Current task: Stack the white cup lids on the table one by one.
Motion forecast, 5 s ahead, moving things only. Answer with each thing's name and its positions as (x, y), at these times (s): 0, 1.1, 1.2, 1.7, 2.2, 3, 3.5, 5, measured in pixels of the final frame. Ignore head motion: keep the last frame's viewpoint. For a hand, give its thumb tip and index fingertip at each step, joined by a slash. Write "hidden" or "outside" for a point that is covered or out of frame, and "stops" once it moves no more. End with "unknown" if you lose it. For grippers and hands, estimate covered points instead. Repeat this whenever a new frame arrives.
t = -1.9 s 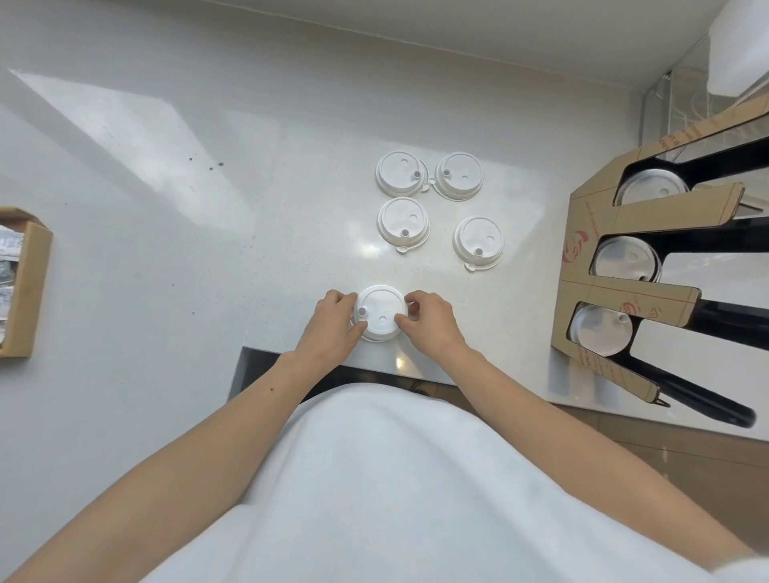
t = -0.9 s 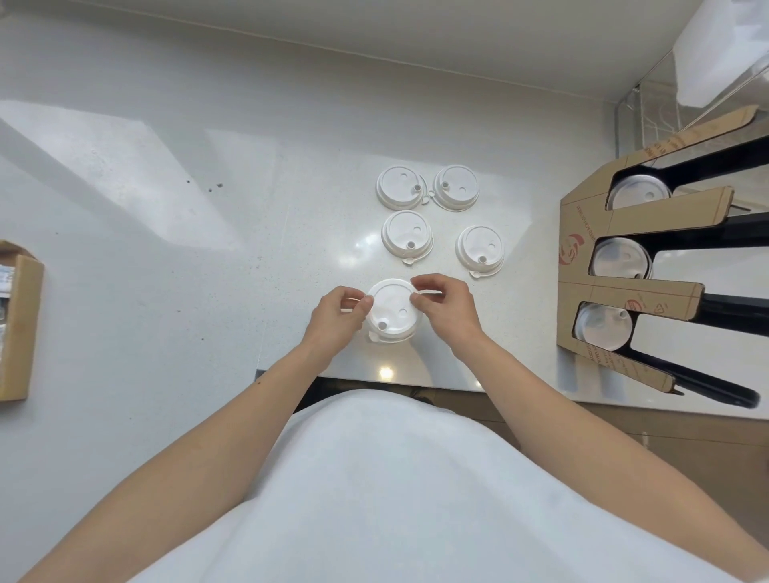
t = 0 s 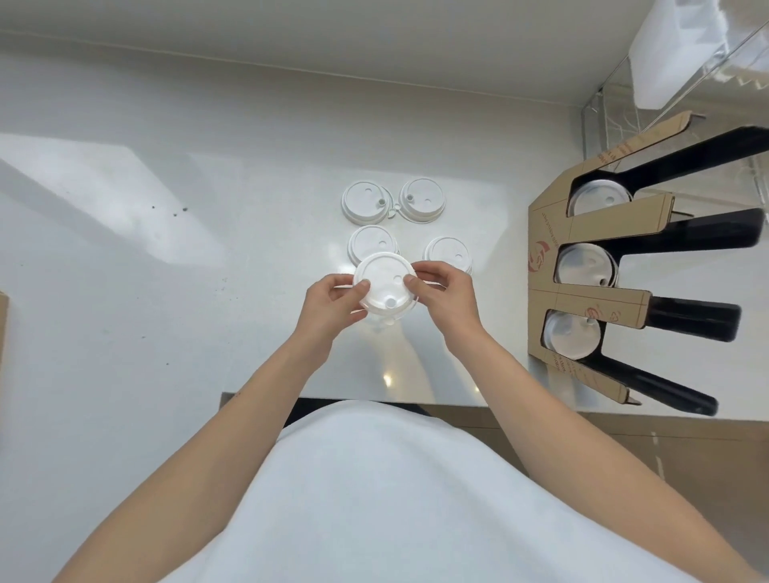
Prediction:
white cup lid: (386, 282) (364, 267) (361, 265) (357, 266) (353, 265) hidden hidden hidden
white cup lid: (448, 255) (442, 260) (436, 258) (399, 261) (377, 265) stops
left hand: (365, 281)/(360, 282) (340, 266)/(338, 266) (338, 264)/(336, 264) (341, 262)/(337, 260) (347, 255)/(353, 252) (345, 259)/(351, 253) (341, 257)/(347, 245) (349, 256)/(350, 254)
right hand: (406, 278)/(411, 268) (432, 272)/(455, 244) (428, 270)/(452, 240) (389, 284)/(409, 235) (369, 291)/(385, 236) (394, 259)/(395, 237) (398, 260)/(397, 246) (392, 272)/(403, 249)

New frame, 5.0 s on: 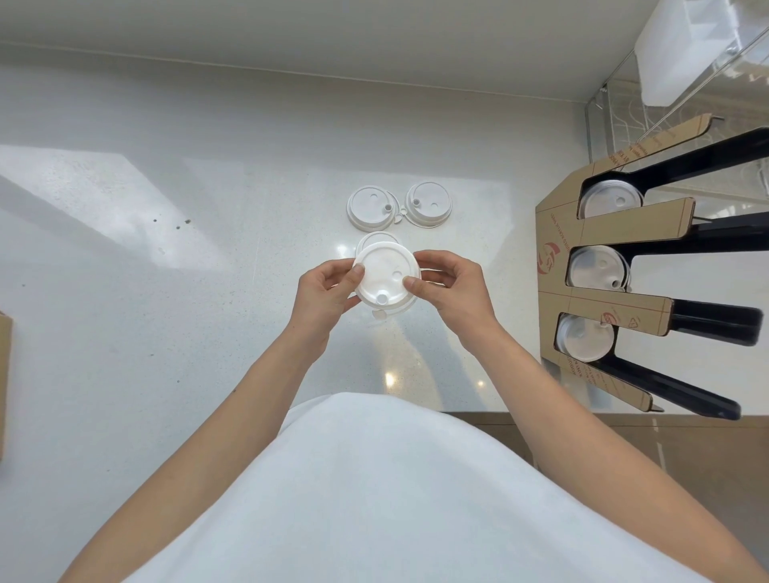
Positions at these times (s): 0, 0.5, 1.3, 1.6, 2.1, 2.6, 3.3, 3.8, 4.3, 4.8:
white cup lid: (386, 274) (363, 274) (339, 264) (331, 264) (331, 265) (335, 261) (335, 256) (335, 250) (340, 248) hidden
white cup lid: (377, 243) (377, 243) (377, 243) (372, 244) (386, 250) (371, 247) (361, 245) (366, 245) (367, 242) (357, 247)
left hand: (360, 268)/(361, 265) (334, 275)/(333, 271) (313, 264)/(312, 266) (305, 265)/(303, 265) (307, 265)/(305, 265) (314, 263)/(312, 263) (329, 251)/(325, 254) (344, 257)/(330, 252) (344, 251)/(335, 249) (337, 253)/(335, 252)
right hand: (405, 282)/(414, 258) (401, 263)/(403, 249) (379, 282)/(389, 232) (374, 276)/(389, 228) (384, 280)/(408, 234) (370, 286)/(390, 229) (362, 286)/(377, 222) (366, 287)/(381, 223) (367, 284)/(381, 219) (384, 254)/(382, 228)

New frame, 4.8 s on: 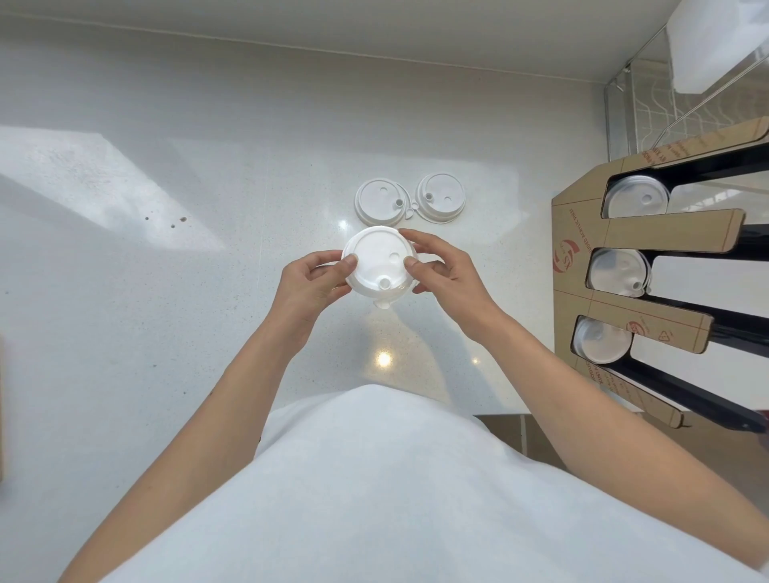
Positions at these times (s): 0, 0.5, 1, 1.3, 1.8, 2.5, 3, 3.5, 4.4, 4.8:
white cup lid: (380, 261) (382, 258) (380, 259) (379, 259) (377, 258) (370, 238) (364, 232) (371, 239) (367, 273) (369, 272)
white cup lid: (441, 196) (441, 196) (441, 196) (441, 196) (441, 196) (441, 196) (440, 195) (450, 204) (406, 275) (404, 275)
left hand: (353, 260)/(349, 257) (353, 262)/(349, 258) (349, 262)/(350, 258) (350, 263)/(350, 259) (356, 268)/(351, 259) (347, 245)/(344, 239) (342, 237)/(337, 233) (349, 245)/(344, 239) (354, 285)/(349, 271) (358, 282)/(352, 267)
right hand: (404, 262)/(400, 232) (407, 256)/(405, 233) (405, 261)/(405, 234) (405, 259)/(406, 237) (402, 255)/(406, 237) (423, 207)/(455, 176) (429, 209)/(457, 191) (438, 221)/(466, 188) (407, 310)/(416, 241) (408, 311)/(411, 239)

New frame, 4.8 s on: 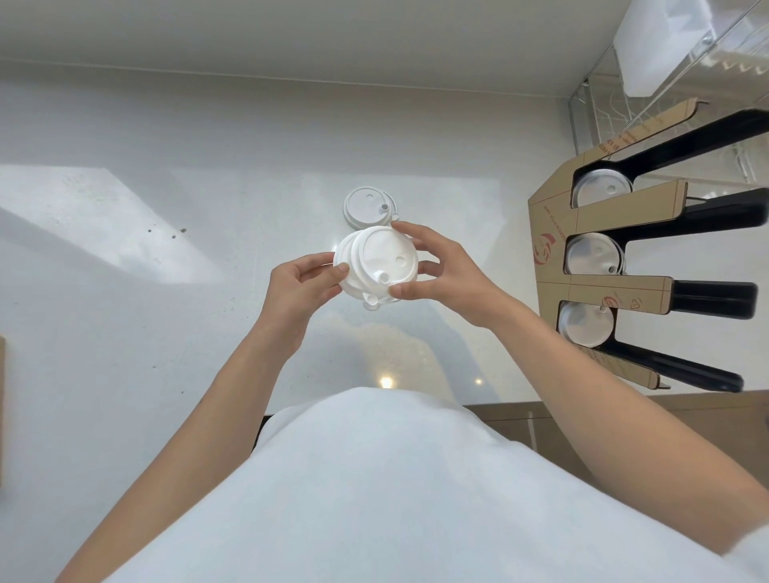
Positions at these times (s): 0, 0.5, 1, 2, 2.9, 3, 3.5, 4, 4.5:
white cup lid: (386, 258) (383, 259) (378, 262) (378, 260) (373, 260) (371, 260) (346, 255) (326, 242) (319, 235)
left hand: (344, 269)/(339, 260) (356, 257)/(343, 258) (351, 268)/(346, 261) (353, 273)/(356, 254) (345, 267)/(342, 256) (347, 266)/(342, 256) (321, 264)/(317, 256) (304, 249)/(299, 247) (298, 242)/(295, 240)
right hand: (391, 292)/(391, 227) (397, 276)/(392, 225) (397, 267)/(400, 239) (395, 270)/(397, 235) (396, 255)/(393, 234) (393, 255)/(393, 237) (388, 230)/(395, 211) (372, 227)/(379, 189) (372, 228)/(375, 185)

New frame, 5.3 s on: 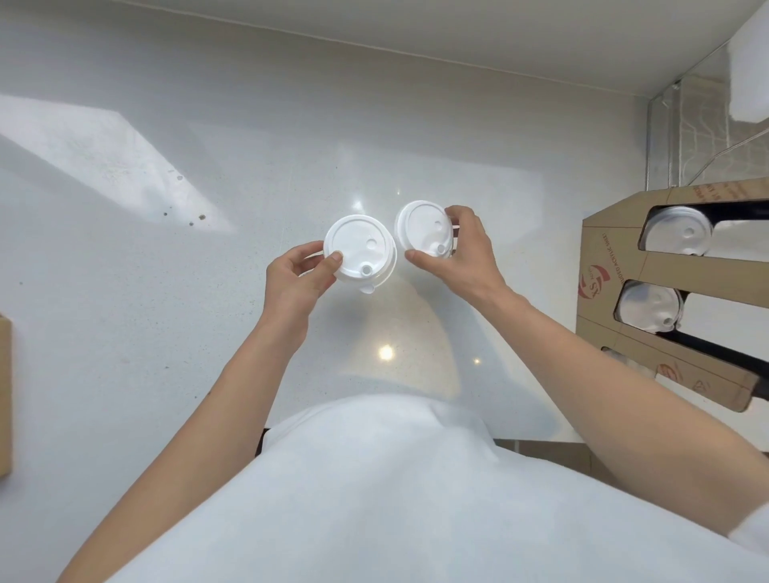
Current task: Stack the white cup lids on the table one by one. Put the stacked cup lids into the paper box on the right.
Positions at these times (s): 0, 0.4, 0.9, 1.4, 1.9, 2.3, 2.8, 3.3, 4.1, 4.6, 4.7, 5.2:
white cup lid: (359, 249) (365, 259) (378, 275) (377, 272) (374, 265) hidden hidden hidden hidden hidden hidden hidden
white cup lid: (424, 232) (417, 248) (419, 268) (415, 271) (407, 270) (405, 271) (403, 273) (406, 274) (534, 335) (736, 426) outside outside
left hand: (338, 256)/(329, 248) (348, 269)/(340, 255) (366, 287)/(358, 269) (370, 285)/(361, 266) (367, 278)/(365, 265) (378, 275)/(371, 263) (373, 274)/(373, 265) (373, 275)/(372, 265) (507, 330)/(489, 308) (706, 421)/(677, 388) (753, 448)/(714, 408) outside/(759, 450)
right hand: (409, 253)/(444, 215) (395, 276)/(425, 225) (405, 292)/(425, 243) (429, 268)/(434, 248) (426, 267)/(428, 253) (422, 266)/(428, 252) (420, 272)/(430, 255) (433, 276)/(436, 257) (572, 345)/(572, 328) outside outside outside

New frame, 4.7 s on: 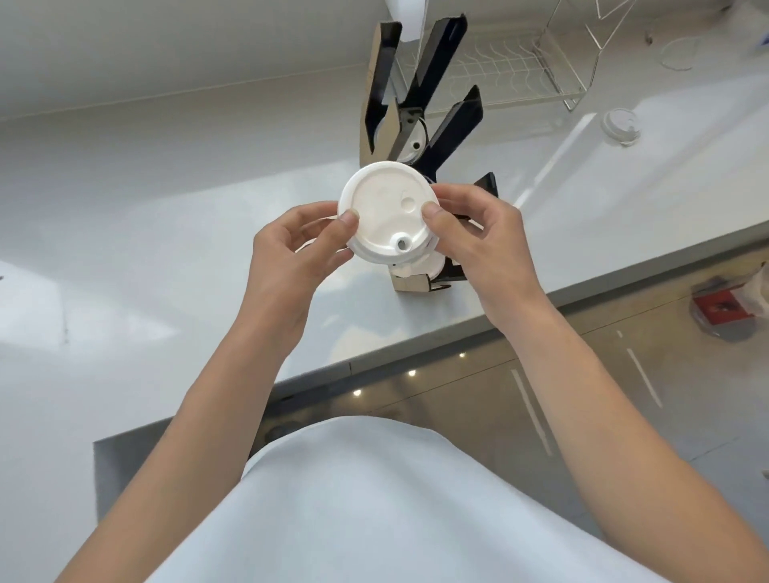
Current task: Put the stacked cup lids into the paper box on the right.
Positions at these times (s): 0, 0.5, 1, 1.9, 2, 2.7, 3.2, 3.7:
white cup lid: (388, 213) (457, 235) (464, 231) (437, 248) (433, 250) (427, 252) stops
left hand: (348, 215)/(344, 209) (432, 241)/(419, 234) (443, 241)/(426, 233) (419, 254)/(405, 252) (419, 255)/(404, 254) (408, 257)/(394, 253) stops
right hand: (427, 207)/(425, 191) (494, 231)/(491, 218) (497, 223)/(502, 209) (460, 245)/(467, 228) (455, 247)/(463, 233) (447, 248)/(450, 243) (443, 254)/(448, 248) (448, 253)/(451, 249)

